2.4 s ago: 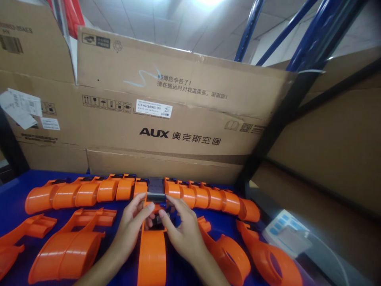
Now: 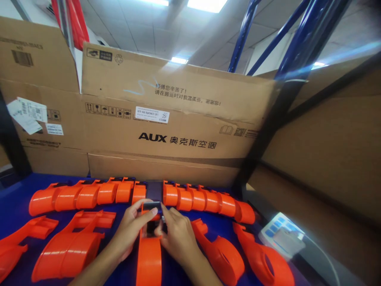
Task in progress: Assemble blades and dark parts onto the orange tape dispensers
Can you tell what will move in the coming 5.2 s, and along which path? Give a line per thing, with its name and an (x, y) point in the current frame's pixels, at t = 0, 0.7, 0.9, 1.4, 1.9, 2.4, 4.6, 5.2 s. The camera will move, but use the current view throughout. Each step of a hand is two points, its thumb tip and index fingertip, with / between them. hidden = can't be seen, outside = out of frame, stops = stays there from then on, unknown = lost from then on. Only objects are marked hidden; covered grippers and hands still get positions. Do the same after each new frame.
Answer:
orange tape dispenser: (149, 253) (149, 251) (149, 253) (146, 254) (148, 258) (138, 256) (136, 249) (143, 257)
black plastic dispenser flap: (151, 207) (151, 205) (151, 206) (151, 207) (151, 210) (148, 207) (161, 209) hidden
small metal blade: hidden hidden hidden hidden hidden hidden (145, 197) (153, 203)
left hand: (157, 209)/(156, 202) (156, 208)/(154, 203) (156, 208)/(153, 204) (156, 210)/(154, 206) (156, 211)/(154, 210) (151, 207)/(151, 205) (139, 196)/(144, 213) (149, 202)/(149, 210)
right hand: (164, 222)/(158, 200) (160, 219)/(157, 203) (161, 219)/(157, 204) (159, 220)/(158, 207) (162, 220)/(157, 211) (173, 207)/(164, 208) (165, 213)/(162, 206) (160, 219)/(158, 220)

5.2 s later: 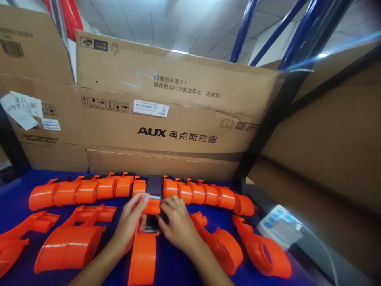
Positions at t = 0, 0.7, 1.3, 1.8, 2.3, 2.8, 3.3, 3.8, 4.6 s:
orange tape dispenser: (143, 248) (147, 253) (134, 245) (132, 242) (137, 237) (144, 231) (117, 226) (103, 243) (104, 240)
small metal blade: (153, 197) (158, 204) (169, 194) hidden hidden hidden hidden hidden hidden
left hand: (148, 196)/(149, 203) (156, 204)/(157, 204) (144, 193)/(148, 196) (142, 189)/(141, 207) (140, 190)/(141, 200) (123, 189)/(135, 178) (110, 245)/(130, 211) (93, 267)/(118, 225) (134, 199)/(154, 180)
right hand: (160, 212)/(158, 213) (159, 204)/(160, 204) (173, 193)/(173, 195) (155, 225)/(153, 227) (149, 246)/(147, 205) (153, 251)/(148, 213) (161, 217)/(157, 194) (168, 206)/(159, 196) (174, 201)/(161, 201)

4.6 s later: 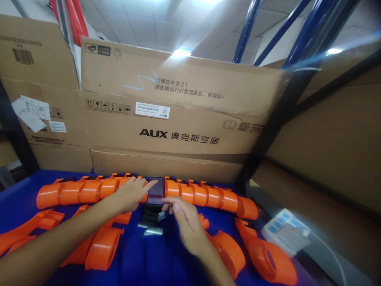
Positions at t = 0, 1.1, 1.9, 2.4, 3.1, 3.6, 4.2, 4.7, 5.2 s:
orange tape dispenser: (142, 191) (166, 233) (153, 237) (156, 239) (147, 239) (152, 240) (156, 241) (155, 246) (154, 245)
black plastic dispenser flap: hidden (170, 193) (158, 196) (158, 196) (152, 193) (154, 196) (158, 198) (157, 205) (154, 203)
left hand: (136, 200)/(156, 181) (162, 200)/(163, 193) (156, 197)/(155, 190) (157, 200)/(157, 192) (148, 195)/(151, 194) (153, 197)/(155, 195) (157, 200)/(157, 196) (163, 205)/(160, 211) (160, 202)/(158, 206)
right hand: (175, 203)/(162, 202) (166, 206)/(166, 191) (166, 216)/(167, 220) (168, 211)/(171, 221) (180, 216)/(180, 220) (188, 222)/(187, 229) (169, 211)/(168, 196) (168, 214)/(164, 206) (165, 214)/(160, 201)

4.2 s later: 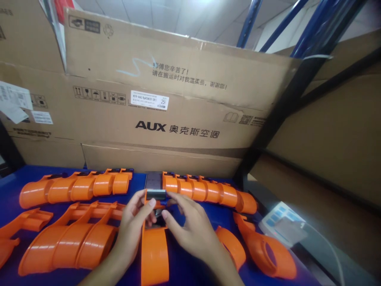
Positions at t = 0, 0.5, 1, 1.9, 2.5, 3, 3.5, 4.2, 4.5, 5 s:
orange tape dispenser: (154, 248) (154, 251) (153, 247) (156, 246) (152, 249) (146, 245) (148, 247) (150, 248) (144, 244) (145, 245)
black plastic dispenser flap: (156, 195) (155, 202) (151, 199) (151, 200) (155, 202) (149, 196) (151, 198) (157, 201) (162, 198) (164, 204)
left hand: (155, 198)/(154, 193) (161, 202)/(158, 208) (158, 199)/(155, 203) (158, 197)/(158, 201) (158, 199)/(156, 205) (150, 193)/(149, 204) (152, 195)/(149, 204) (153, 194)/(154, 202) (147, 190)/(149, 210) (146, 191)/(148, 210)
right hand: (168, 209)/(166, 192) (166, 211)/(162, 203) (163, 211)/(158, 198) (167, 214)/(160, 197) (165, 211)/(161, 201) (176, 197)/(172, 202) (166, 209)/(162, 203) (162, 208)/(156, 196) (169, 201)/(166, 192) (164, 207)/(159, 202)

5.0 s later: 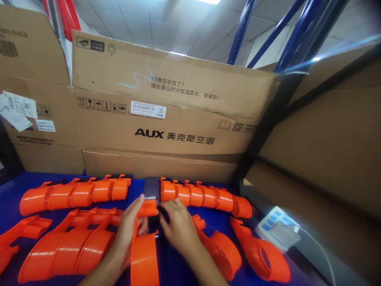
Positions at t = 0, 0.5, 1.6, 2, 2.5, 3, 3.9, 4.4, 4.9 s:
orange tape dispenser: (143, 249) (146, 251) (141, 252) (143, 256) (142, 247) (145, 242) (135, 190) stops
small metal blade: (149, 198) (151, 200) (177, 191) hidden hidden hidden hidden hidden hidden
left hand: (145, 196)/(146, 215) (148, 198)/(147, 215) (146, 197)/(145, 214) (149, 204)/(151, 215) (135, 196)/(143, 203) unknown
right hand: (162, 212)/(157, 208) (163, 204)/(158, 202) (183, 191)/(181, 193) (153, 222)/(150, 228) (159, 213)/(154, 214) (155, 268)/(145, 219) (181, 197)/(167, 193) (184, 196)/(166, 198) (184, 196)/(167, 199)

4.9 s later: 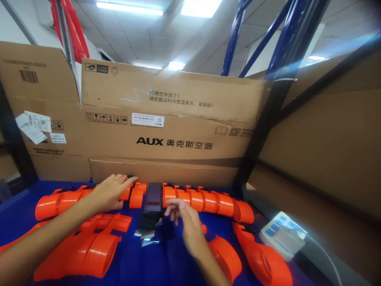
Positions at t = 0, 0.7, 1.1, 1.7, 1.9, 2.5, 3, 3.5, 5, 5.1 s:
orange tape dispenser: (124, 192) (158, 234) (163, 236) (156, 250) (158, 253) (145, 250) (152, 252) (154, 255) stops
black plastic dispenser flap: (131, 178) (159, 193) (162, 193) (154, 203) (155, 203) (148, 198) (154, 204) (155, 208) stops
left hand: (119, 197)/(136, 177) (143, 255)/(172, 248) (153, 208)/(151, 195) (152, 208)/(152, 202) (150, 208)/(150, 201) (144, 200)/(144, 195) (152, 207)/(152, 201) (157, 208)/(157, 207) (152, 206)/(153, 208) (153, 207)/(154, 208)
right hand: (182, 200)/(166, 204) (164, 208)/(163, 201) (167, 205)/(168, 203) (161, 217)/(159, 222) (160, 219)/(158, 221) (158, 235)/(154, 237) (161, 213)/(161, 200) (164, 216)/(160, 210) stops

